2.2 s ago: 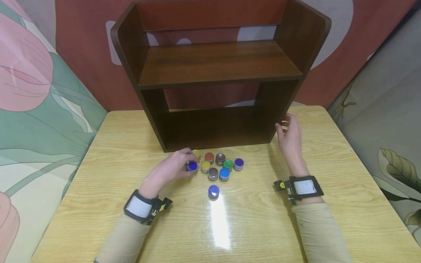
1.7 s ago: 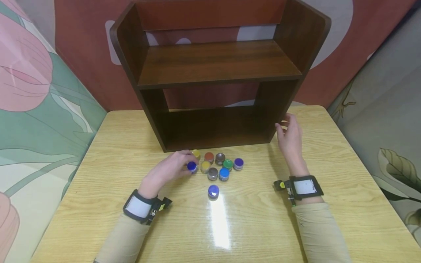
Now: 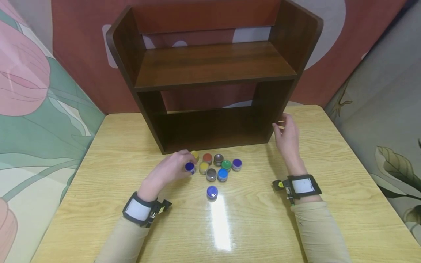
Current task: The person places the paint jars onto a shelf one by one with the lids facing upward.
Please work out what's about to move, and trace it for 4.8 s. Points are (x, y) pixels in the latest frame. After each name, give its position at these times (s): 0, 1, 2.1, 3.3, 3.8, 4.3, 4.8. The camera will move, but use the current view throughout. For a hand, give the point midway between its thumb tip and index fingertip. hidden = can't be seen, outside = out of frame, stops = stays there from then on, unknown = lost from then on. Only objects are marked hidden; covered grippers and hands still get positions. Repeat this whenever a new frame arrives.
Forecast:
dark blue paint jar: (189, 168) (191, 167) (189, 162) (188, 154) (185, 149) (184, 143) (182, 142)
left hand: (196, 170) (195, 168) (194, 164) (193, 155) (190, 149) (189, 143) (187, 142)

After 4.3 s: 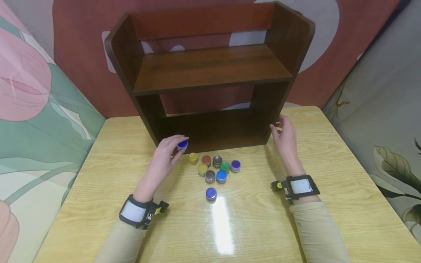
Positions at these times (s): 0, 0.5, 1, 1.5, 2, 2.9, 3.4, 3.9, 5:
dark blue paint jar: (182, 145) (180, 144) (178, 141) (173, 138) (170, 135) (164, 113) (160, 98) (156, 85) (156, 77)
left hand: (188, 144) (185, 144) (183, 142) (178, 139) (175, 137) (169, 115) (165, 100) (161, 86) (160, 75)

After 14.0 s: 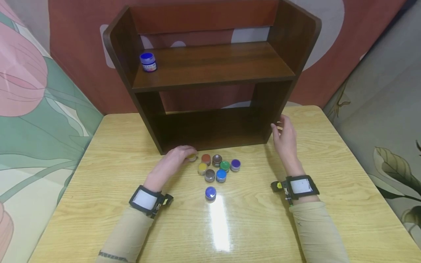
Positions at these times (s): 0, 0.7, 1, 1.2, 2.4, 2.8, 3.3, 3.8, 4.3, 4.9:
yellow paint jar: (192, 156) (192, 156) (192, 156) (192, 157) (190, 150) (189, 148) (189, 142) (190, 138) stops
left hand: (196, 157) (196, 157) (194, 158) (195, 158) (193, 153) (191, 151) (193, 145) (195, 142) stops

